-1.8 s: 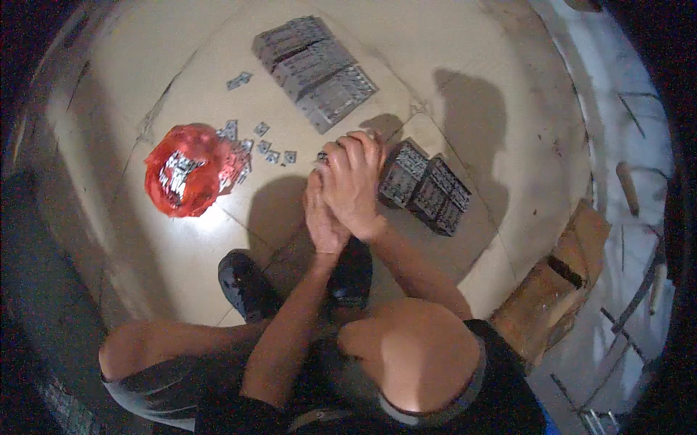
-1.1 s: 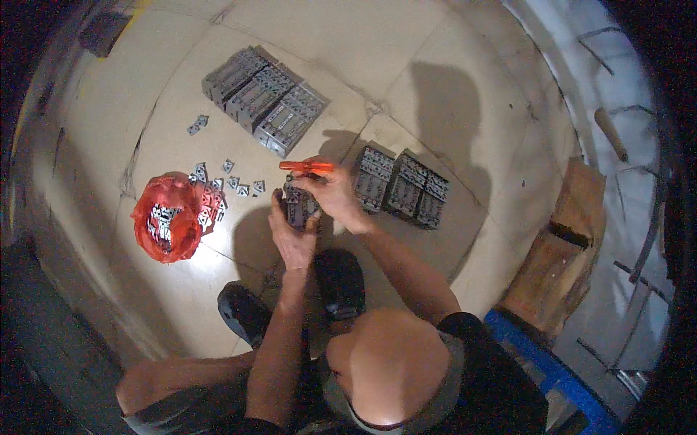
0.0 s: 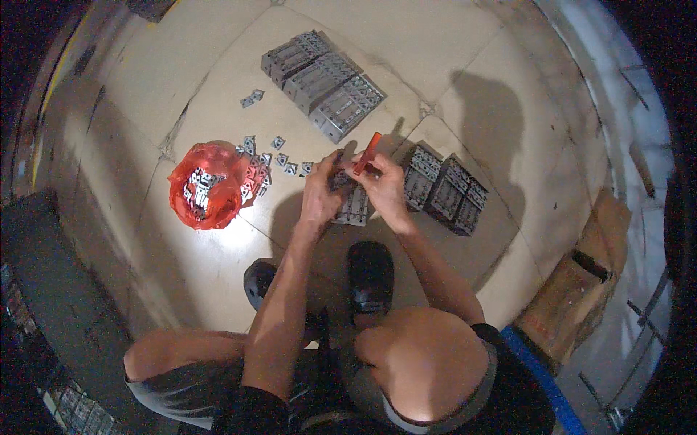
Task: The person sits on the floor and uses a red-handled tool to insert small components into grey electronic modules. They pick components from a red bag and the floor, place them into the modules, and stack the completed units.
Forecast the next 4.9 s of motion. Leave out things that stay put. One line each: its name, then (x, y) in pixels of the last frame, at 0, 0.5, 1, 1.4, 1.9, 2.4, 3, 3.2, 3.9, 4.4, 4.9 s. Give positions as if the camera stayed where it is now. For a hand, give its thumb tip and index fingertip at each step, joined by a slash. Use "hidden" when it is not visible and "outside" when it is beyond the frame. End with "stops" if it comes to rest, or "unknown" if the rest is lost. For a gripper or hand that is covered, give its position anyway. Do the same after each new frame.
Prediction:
red T-handle tool: (367, 153) (366, 151) (360, 159) (367, 156) (378, 161) (367, 183) (380, 143) (377, 152) (371, 172) (377, 171) (370, 178)
small grey module block: (342, 177) (339, 177) (338, 177) (340, 177) (343, 175) (342, 175) (348, 170) (346, 172) (328, 166) stops
left hand: (349, 186)/(338, 153) (345, 187)/(339, 150) (345, 186)/(345, 150) (351, 182)/(347, 153) (348, 180)/(346, 154) (347, 182)/(349, 156) (348, 179)/(349, 154) (347, 186)/(350, 162) (342, 176)/(331, 152) stops
right hand: (351, 168)/(351, 161) (349, 166)/(351, 160) (353, 170)/(357, 165) (354, 167)/(355, 162) (358, 168)/(358, 166) (363, 188)/(353, 181) (365, 163)/(362, 159) (361, 169)/(358, 166) (354, 184)/(356, 174) (354, 184)/(353, 179) (350, 186)/(350, 173)

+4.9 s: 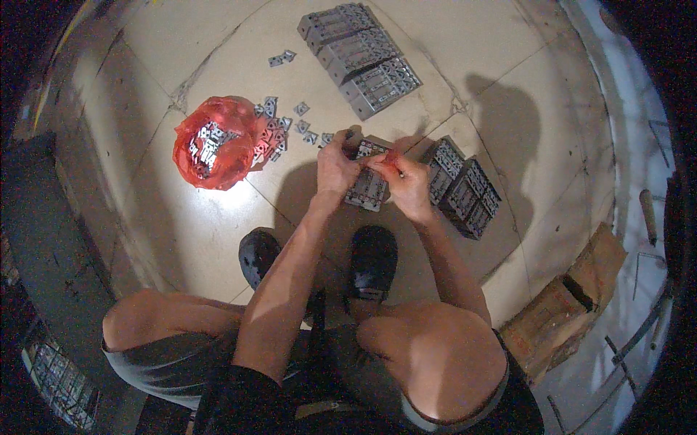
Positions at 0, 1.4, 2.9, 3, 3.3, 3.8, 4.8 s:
red T-handle tool: (392, 162) (393, 152) (411, 142) (409, 142) (384, 139) (391, 142) (421, 136)
small grey module block: (352, 145) (351, 157) (350, 160) (349, 161) (361, 166) (369, 162) (351, 156)
left hand: (369, 157)/(351, 133) (366, 165)/(349, 145) (364, 163)/(351, 147) (364, 163)/(351, 147) (371, 178)/(352, 152) (386, 184)/(348, 147) (371, 164)/(340, 145)
right hand: (371, 167)/(373, 153) (401, 182)/(387, 149) (389, 146)/(388, 130) (387, 148)/(386, 131) (367, 148)/(369, 152) (372, 145)/(374, 146) (403, 128)/(398, 122)

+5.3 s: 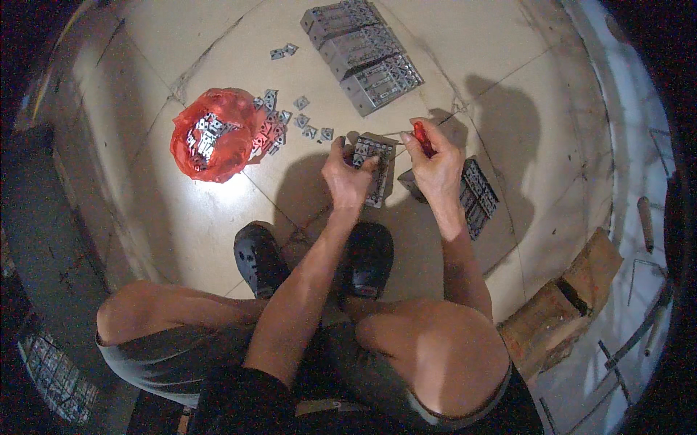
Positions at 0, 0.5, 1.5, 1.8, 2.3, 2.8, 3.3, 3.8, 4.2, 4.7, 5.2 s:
red T-handle tool: (421, 137) (413, 140) (372, 120) (375, 127) (379, 138) (386, 137) (383, 133) (386, 134) (381, 156) (403, 136) (399, 133)
small grey module block: (354, 153) (348, 158) (366, 165) (368, 167) (370, 170) (361, 145) (360, 146) (359, 145) (353, 144) (366, 143) (364, 146)
left hand: (371, 156)/(344, 136) (361, 158)/(344, 141) (379, 183)/(352, 155) (383, 183)/(357, 159) (384, 187)/(357, 151) (359, 151)/(359, 125) (358, 150)/(360, 116) (356, 145)/(362, 123) (356, 152)/(361, 128) (365, 150)/(378, 127) (364, 153)/(371, 130)
right hand: (405, 137)/(412, 124) (397, 137)/(404, 125) (375, 137)/(375, 116) (354, 148)/(356, 120) (374, 144)/(379, 124) (368, 146)/(370, 134) (368, 146)/(370, 137) (368, 145)/(368, 139) (364, 162)/(364, 151) (383, 144)/(382, 138) (383, 145)/(382, 137)

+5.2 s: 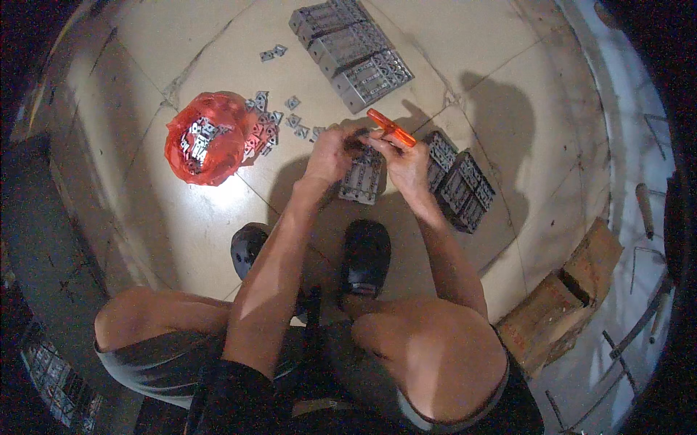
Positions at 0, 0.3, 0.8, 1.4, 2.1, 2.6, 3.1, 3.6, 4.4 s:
red T-handle tool: (391, 128) (389, 131) (387, 136) (394, 133) (383, 134) (375, 133) (381, 120) (372, 120) (384, 129)
small grey module block: (356, 144) (356, 144) (350, 147) (353, 148) (359, 153) (352, 155) (357, 155) stops
left hand: (357, 150)/(363, 127) (362, 154)/(365, 129) (357, 155)/(350, 124) (364, 159)/(342, 131) (373, 167)/(341, 139) (374, 165)/(339, 138) (372, 169)/(339, 143) (375, 171)/(346, 150) (372, 169)/(349, 148)
right hand: (375, 141)/(374, 134) (374, 140)/(375, 135) (368, 144)/(372, 135) (376, 147)/(379, 137) (374, 145)/(382, 135) (358, 150)/(369, 155) (366, 118)/(365, 120) (357, 128)/(360, 103) (372, 134)/(375, 118)

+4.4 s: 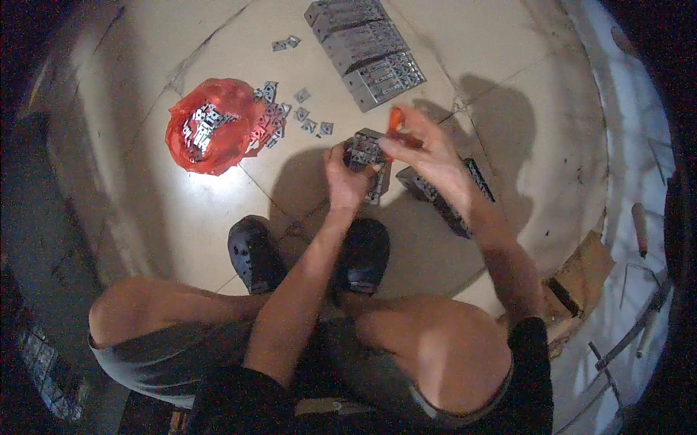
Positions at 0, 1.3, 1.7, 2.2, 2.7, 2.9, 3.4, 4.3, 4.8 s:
red T-handle tool: (395, 130) (387, 128) (387, 125) (394, 120) (396, 121) (420, 115) (402, 134) (368, 124) (377, 128)
small grey module block: (363, 151) (357, 157) (363, 157) (361, 156) (365, 154) (357, 141) (349, 164) (371, 165) (373, 146)
left hand: (376, 168)/(353, 146) (365, 167)/(346, 149) (385, 175)/(349, 144) (376, 171)/(346, 146) (379, 169)/(346, 141) (377, 152)/(349, 128) (363, 173)/(337, 151) (388, 182)/(357, 146) (383, 170)/(359, 145)
right hand: (384, 135)/(387, 118) (369, 135)/(367, 136) (364, 131)/(368, 133) (376, 132)/(380, 114) (380, 131)/(375, 114) (401, 116)/(396, 106) (382, 132)/(378, 125) (369, 131)/(367, 109) (376, 137)/(385, 114)

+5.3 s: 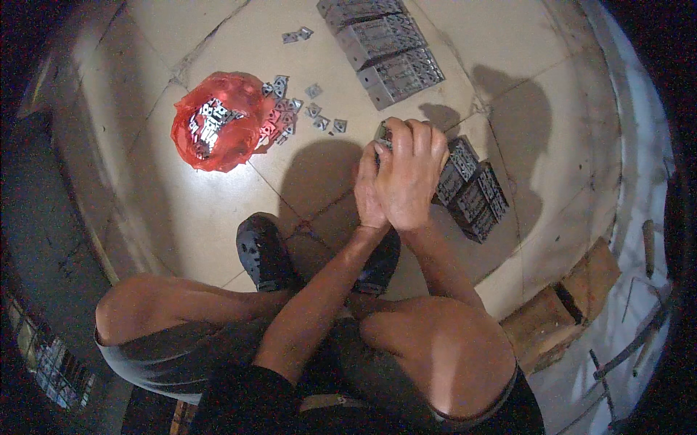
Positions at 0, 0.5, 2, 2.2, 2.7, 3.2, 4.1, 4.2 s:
red T-handle tool: (403, 134) (413, 139) (402, 141) (388, 163) (385, 194) (368, 140) (392, 97) (394, 99)
small grey module block: (384, 140) (388, 161) (379, 146) (374, 150) (378, 153) (370, 155) (353, 124) (352, 124)
left hand: (398, 169)/(381, 144) (403, 177)/(371, 141) (375, 148)/(379, 119) (374, 153)/(377, 125) (383, 157)/(381, 133) (379, 144)/(374, 124) (353, 127)/(350, 113) (350, 126)/(347, 112)
right hand: (384, 145)/(394, 123) (397, 142)/(397, 121) (387, 152)/(388, 140) (379, 159)/(380, 147) (374, 182)/(375, 168) (376, 144)/(376, 139) (362, 120)/(364, 117) (361, 119)/(362, 116)

